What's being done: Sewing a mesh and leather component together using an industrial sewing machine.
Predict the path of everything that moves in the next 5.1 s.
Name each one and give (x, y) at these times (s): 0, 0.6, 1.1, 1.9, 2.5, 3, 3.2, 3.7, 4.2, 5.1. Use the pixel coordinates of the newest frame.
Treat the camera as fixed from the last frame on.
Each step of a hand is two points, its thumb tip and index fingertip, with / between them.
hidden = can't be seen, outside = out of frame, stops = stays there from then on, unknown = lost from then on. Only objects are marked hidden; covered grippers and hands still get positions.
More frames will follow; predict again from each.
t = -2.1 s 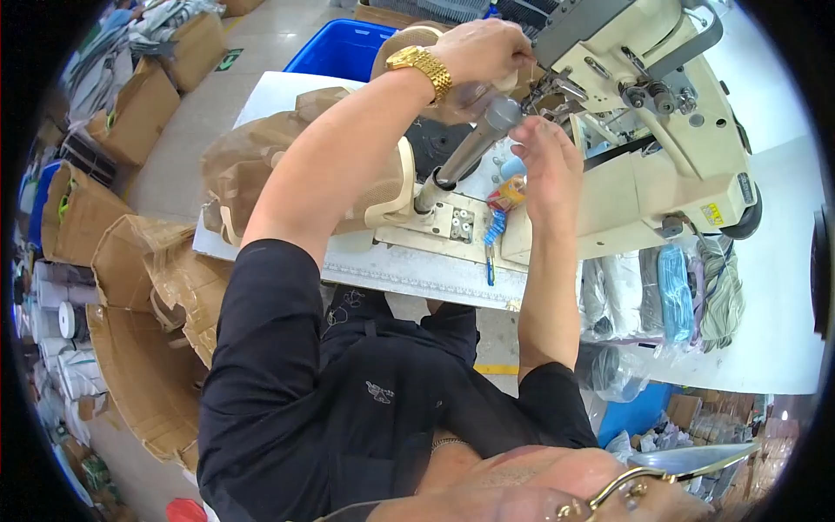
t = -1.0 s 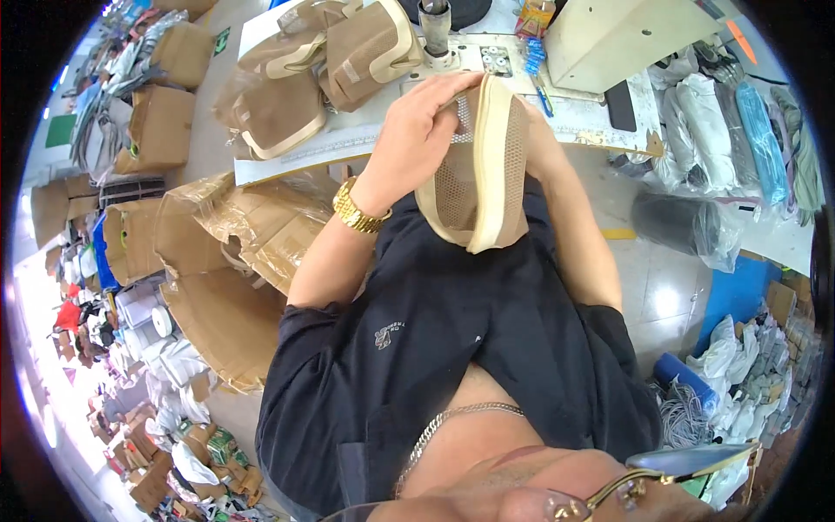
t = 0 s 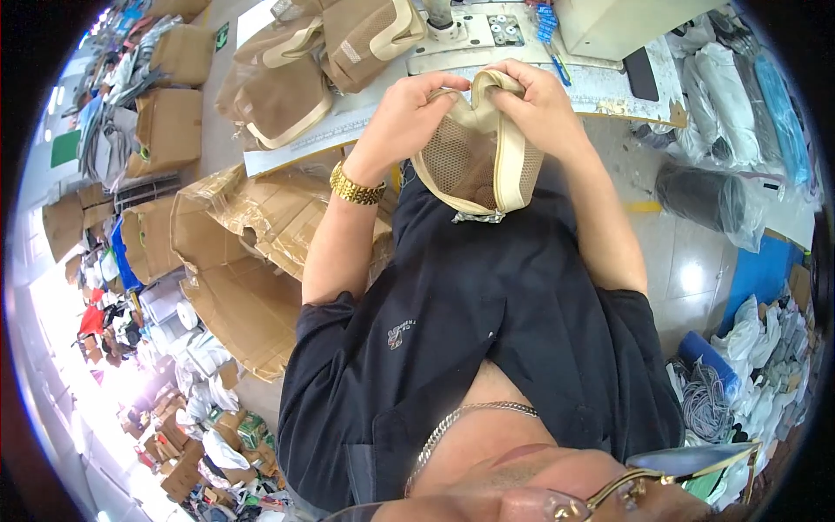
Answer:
tan mesh pouch with cream leather trim: (479, 150) (473, 85) (466, 79) hidden hidden hidden hidden hidden hidden hidden
tan mesh pouch with cream leather trim: (370, 40) (370, 40) (370, 40) (364, 25) (395, 94) (473, 142) (488, 147) (463, 129) (465, 148) (469, 149)
left hand: (450, 99)/(464, 86) (401, 111)/(411, 72) (385, 117)/(393, 77) (350, 40)/(338, 26) (338, 107)/(340, 104) (397, 103)/(399, 84) (440, 113)/(444, 92) (434, 103)/(438, 104) unknown
right hand: (493, 92)/(482, 79) (513, 96)/(510, 55) (509, 117)/(508, 67) (513, 110)/(508, 97) (449, 88)/(452, 46) (439, 60)/(457, 71) (438, 60)/(461, 66) (498, 98)/(510, 89) (490, 118)/(490, 113) (494, 121)/(492, 115)

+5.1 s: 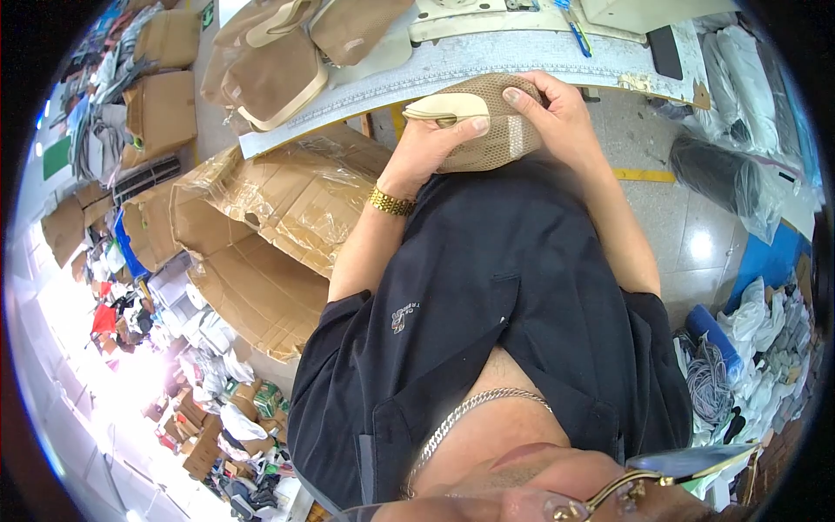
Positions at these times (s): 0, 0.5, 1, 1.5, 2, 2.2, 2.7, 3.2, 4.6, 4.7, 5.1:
tan mesh pouch with cream leather trim: (480, 123) (479, 123) (474, 108) (466, 112) outside outside outside outside outside stops
left hand: (484, 123)/(483, 109) (478, 118)/(477, 104) (470, 102)/(474, 86) (477, 95)/(462, 78) outside unknown
right hand: (507, 94)/(505, 86) (506, 95)/(505, 88) (518, 80)/(518, 63) (463, 27)/(467, 23) unknown

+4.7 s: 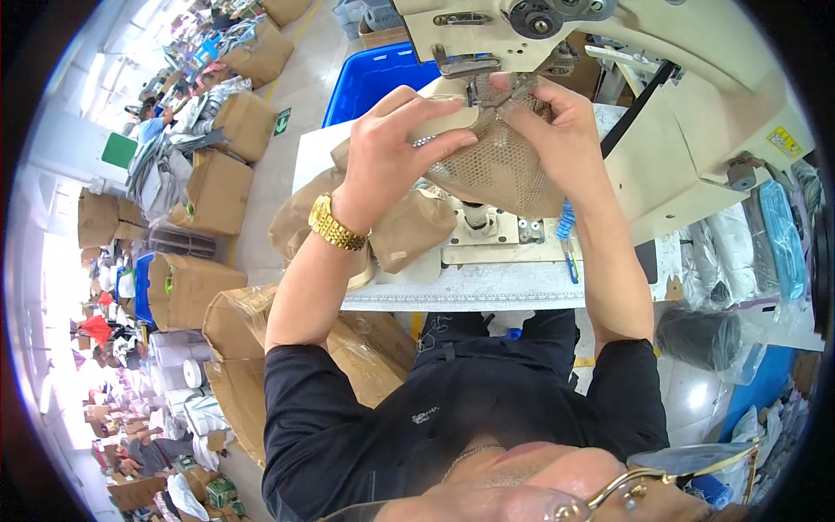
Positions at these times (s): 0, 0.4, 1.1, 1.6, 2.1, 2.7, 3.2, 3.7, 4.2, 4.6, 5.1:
tan mesh pouch with cream leather trim: (489, 154) (489, 156) (482, 151) (483, 150) (489, 151) (489, 149) (484, 149) (490, 143) (494, 140) (490, 136) (486, 134)
left hand: (470, 145)/(453, 106) (466, 134)/(455, 107) (453, 103)/(439, 80) (463, 142)/(455, 98) (455, 136)/(457, 101) (455, 137)/(457, 114) (460, 116)/(450, 96) (461, 119)/(443, 102) (461, 116)/(443, 105) (452, 115)/(444, 105) (438, 134)/(443, 115)
right hand: (508, 111)/(493, 87) (508, 112)/(494, 92) (505, 114)/(492, 89) (504, 110)/(491, 84) (505, 109)/(493, 85) (502, 109)/(491, 86) (503, 111)/(488, 83) (505, 106)/(488, 84) (505, 90)/(493, 74) (513, 77)/(506, 62) (494, 214)/(459, 207)

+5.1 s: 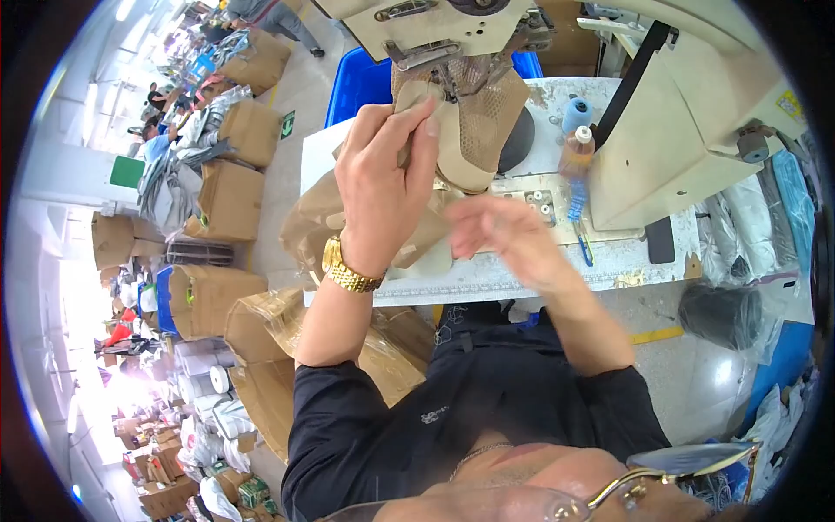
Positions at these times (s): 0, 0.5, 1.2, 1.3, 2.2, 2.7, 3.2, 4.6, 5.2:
tan mesh pouch with cream leather trim: (472, 124) (478, 129) (485, 120) (485, 119) (485, 105) (505, 107) (513, 108) (523, 143) (526, 140)
left hand: (423, 129)/(426, 109) (424, 144)/(442, 123) (427, 137)/(444, 117) (429, 142)/(445, 121) (442, 145)/(453, 129) (439, 131)/(447, 113) (436, 132)/(444, 115) (428, 143)/(441, 120) (433, 148)/(449, 127)
right hand: (490, 205)/(455, 201) (517, 176)/(480, 157) (524, 165)/(484, 146) (522, 164)/(484, 146) (544, 140)/(517, 122) (538, 143)/(510, 125) (550, 149)/(515, 127) (514, 228)/(492, 194) (522, 218)/(500, 223)

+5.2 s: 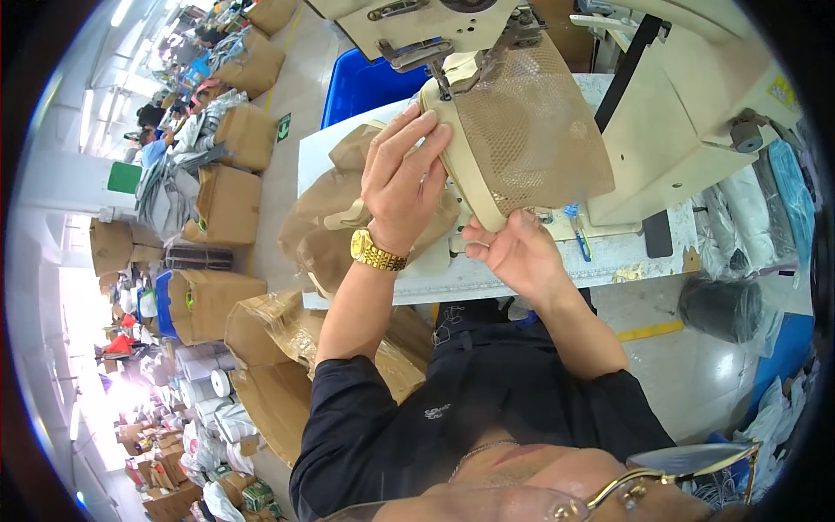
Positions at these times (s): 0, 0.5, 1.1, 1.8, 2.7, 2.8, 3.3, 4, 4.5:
tan mesh pouch with cream leather trim: (522, 137) (519, 145) (508, 158) (510, 148) (509, 132) (512, 131) (513, 134) (512, 139) (498, 170)
left hand: (430, 146)/(445, 126) (425, 136)/(441, 114) (427, 143)/(446, 127) (427, 133)/(447, 114) (432, 131)/(447, 110) (434, 136)/(448, 114) (445, 142)/(453, 127) (444, 135)/(452, 120) (441, 130)/(448, 116)
right hand: (519, 215)/(498, 220) (493, 228)/(462, 225) (554, 191)/(574, 143) (562, 176)/(575, 123) (562, 141)/(567, 96) (562, 137)/(569, 90) (565, 133)/(560, 136) (543, 133)/(556, 116) (509, 160)/(507, 134)

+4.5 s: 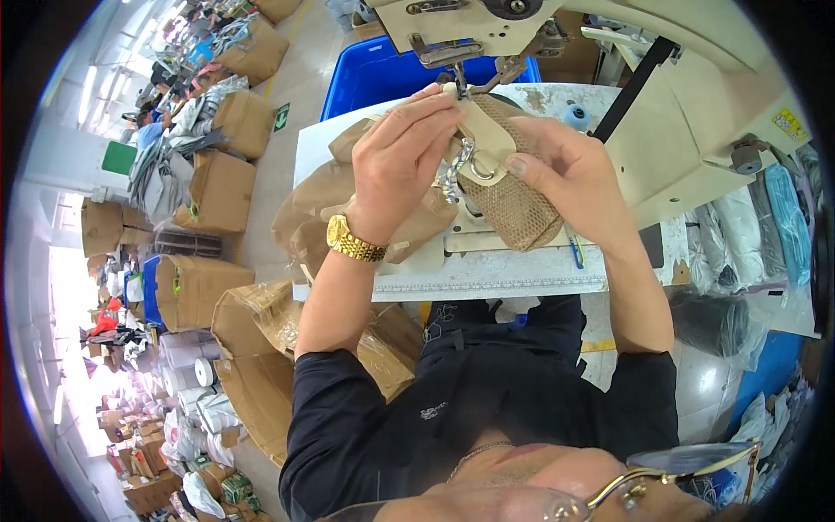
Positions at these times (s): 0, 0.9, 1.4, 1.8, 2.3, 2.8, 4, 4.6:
tan mesh pouch with cream leather trim: (502, 170) (460, 187) (445, 178) (446, 173) (443, 167) (443, 162) (464, 142) (467, 141)
left hand: (449, 126)/(458, 113) (454, 134)/(436, 116) (447, 130)/(424, 103) (452, 123)/(429, 95) (448, 112)/(422, 85) (448, 98)/(424, 70) (450, 111)/(426, 98) (448, 106)/(422, 97)
right hand: (514, 161)/(513, 136) (463, 191)/(477, 122) (459, 177)/(483, 116) (465, 170)/(477, 117) (460, 151)/(471, 103) (465, 130)/(472, 88) (481, 122)/(490, 107) (482, 105)/(491, 100)

